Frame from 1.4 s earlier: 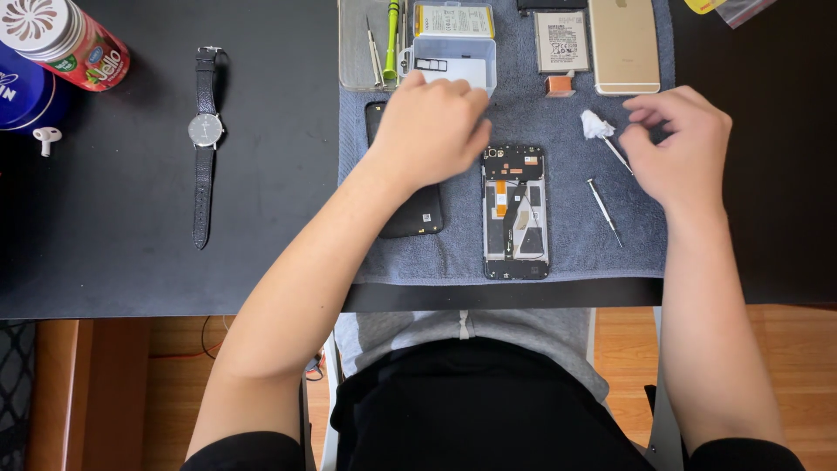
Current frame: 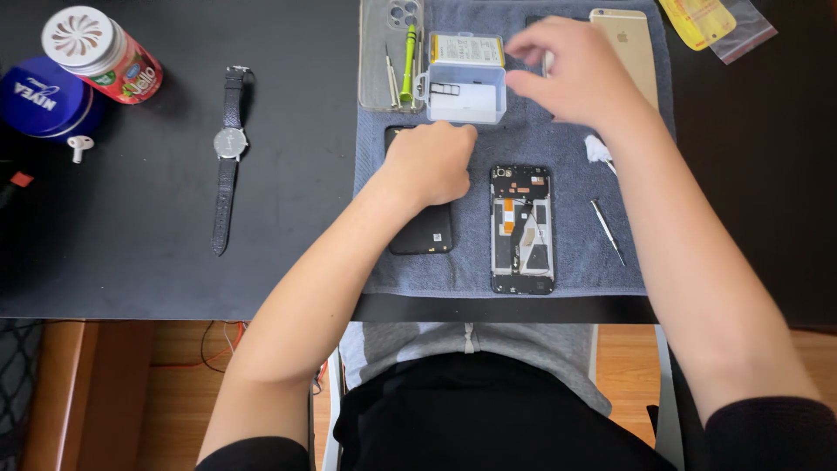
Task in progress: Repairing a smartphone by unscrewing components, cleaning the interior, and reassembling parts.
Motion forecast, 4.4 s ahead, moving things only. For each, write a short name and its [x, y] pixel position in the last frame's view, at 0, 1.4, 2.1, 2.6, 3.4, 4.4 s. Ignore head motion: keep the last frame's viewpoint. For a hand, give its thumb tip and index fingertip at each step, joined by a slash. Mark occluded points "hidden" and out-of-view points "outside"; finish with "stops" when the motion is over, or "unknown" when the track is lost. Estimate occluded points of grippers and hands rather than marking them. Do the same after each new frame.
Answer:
white battery with yellow edges: [467, 50] [505, 9] [533, 220] [527, 233] [523, 243] [532, 236]
left hand: [450, 165]/[456, 156] [493, 83]/[465, 22] [521, 191]/[536, 179] [514, 212]/[524, 194] [506, 221]/[514, 205] [495, 256]/[544, 193]
right hand: [510, 77]/[505, 55] [542, 31]/[536, 42] [554, 196]/[546, 175] [546, 213]/[541, 194] [548, 221]/[545, 207] [606, 166]/[604, 158]

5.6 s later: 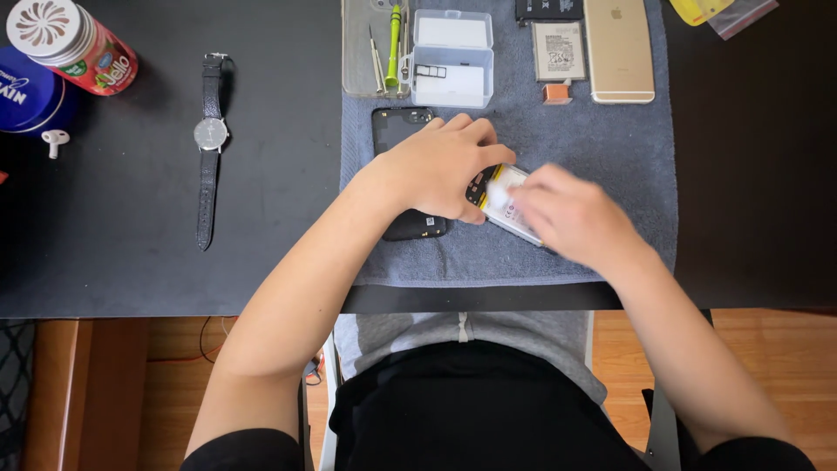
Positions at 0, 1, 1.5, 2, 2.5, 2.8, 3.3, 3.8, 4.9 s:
dark phone back cover: [408, 173] [408, 173] [408, 173] [408, 173] [408, 173] [408, 173] [408, 173] [408, 173] [411, 200]
metal tool with white wipe tip: [510, 198] [560, 208] [575, 225] [574, 224] [591, 190] [607, 139] [615, 146] stops
small silver screwdriver: [609, 200] [609, 200] [609, 200] [609, 200] [609, 200] [609, 200] [599, 201] [593, 202] [610, 176]
left hand: [479, 220]/[507, 163] [479, 220]/[505, 177] [478, 221]/[503, 178] [478, 221]/[503, 179] [476, 221]/[506, 177] [468, 215]/[510, 176] [470, 211]/[540, 152] [451, 133]/[475, 112] [452, 170]/[460, 158]
right hand: [524, 201]/[517, 199] [577, 215]/[565, 213] [590, 230]/[575, 224] [588, 230]/[574, 225] [607, 195]/[598, 191] [617, 148]/[610, 140] [563, 215]/[548, 199] [597, 214]/[599, 192] [555, 206]/[557, 196]

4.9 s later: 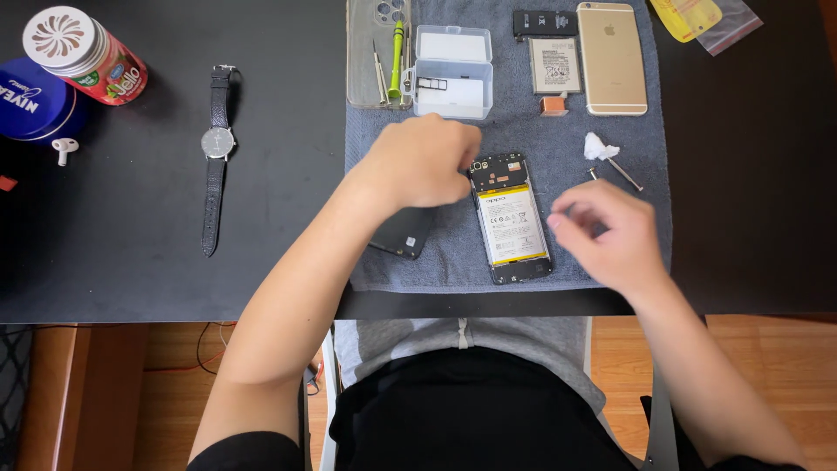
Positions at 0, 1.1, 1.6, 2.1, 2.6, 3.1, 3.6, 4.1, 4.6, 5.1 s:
black smartphone body: [510, 218] [510, 218] hidden hidden hidden [544, 205] [536, 210] [539, 213] [535, 210] [547, 191]
dark phone back cover: [413, 209] [518, 218] [511, 221] [511, 225] [512, 227] [550, 201] [536, 214] stops
left hand: [452, 181]/[460, 170] [491, 205]/[488, 148] [487, 203]/[468, 169] [492, 179]/[471, 159] [489, 187]/[471, 164] [484, 167]/[510, 149] [487, 200]/[481, 194] [520, 203]/[495, 209] [483, 200]/[454, 201] [487, 223]/[532, 133]
right hand: [552, 216]/[554, 207] [542, 203]/[541, 179] [518, 221]/[526, 183] [517, 231]/[534, 180] [502, 300]/[492, 240] [583, 259]/[581, 226] [573, 221]/[569, 206] [570, 216]/[561, 210] [564, 228]/[562, 213] [585, 212]/[603, 173]

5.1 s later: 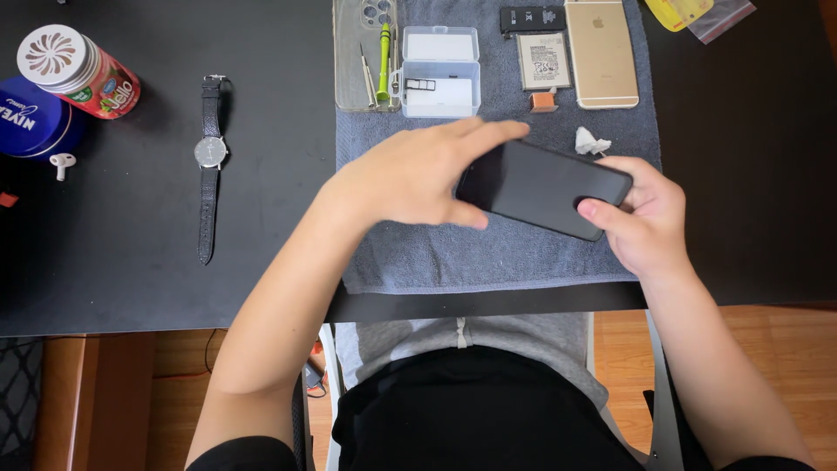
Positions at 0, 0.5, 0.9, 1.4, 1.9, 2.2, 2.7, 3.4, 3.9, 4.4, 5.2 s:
black smartphone body: [539, 188] [534, 211] [521, 209] [526, 211] [524, 212] [528, 207] [524, 204] stops
black SIM card tray: [420, 84] [420, 84] [420, 84] [420, 84] [420, 84] [420, 84] [420, 84] [420, 84] [420, 84] [431, 90] [472, 156]
left hand: [477, 223]/[518, 131] [479, 202]/[493, 197] [471, 200]/[454, 201] [467, 203]/[446, 199] [449, 198]/[449, 186] [453, 198]/[452, 184] [408, 138]/[409, 144] [391, 77]/[397, 80] [392, 76]/[399, 82] [406, 88]/[417, 90] [466, 151]/[478, 154]
right hand: [578, 208]/[595, 168] [575, 202]/[556, 184] [545, 228]/[542, 211] [548, 227]/[544, 214] [547, 230]/[545, 215] [549, 228]/[547, 216] stops

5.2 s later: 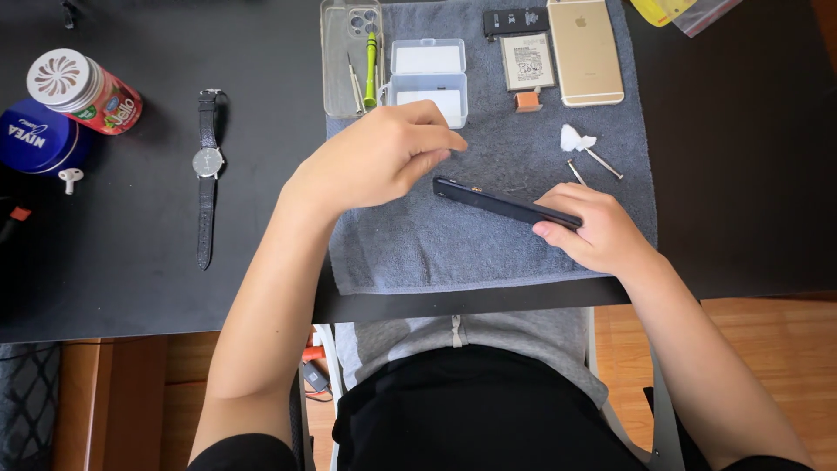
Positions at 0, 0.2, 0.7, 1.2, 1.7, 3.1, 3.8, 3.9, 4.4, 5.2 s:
black smartphone body: [507, 204] [508, 202] [508, 203] [513, 203] [513, 203] [501, 208] [485, 200] stops
black SIM card tray: [451, 156] [455, 168] [457, 170] [458, 176] hidden hidden hidden hidden hidden hidden
left hand: [445, 151]/[458, 153] [448, 155]/[470, 151] [456, 163]/[463, 165] [453, 166]/[458, 170] [451, 169]/[441, 177] [461, 162]/[471, 163] [424, 170]/[419, 171] stops
right hand: [536, 220]/[532, 219] [536, 219]/[534, 217] [536, 220]/[533, 216] [539, 222]/[538, 215] [540, 221]/[538, 215] [499, 232]/[497, 239] [528, 206]/[531, 199] [534, 205]/[538, 203] [530, 211]/[534, 210] [529, 211]/[532, 209]

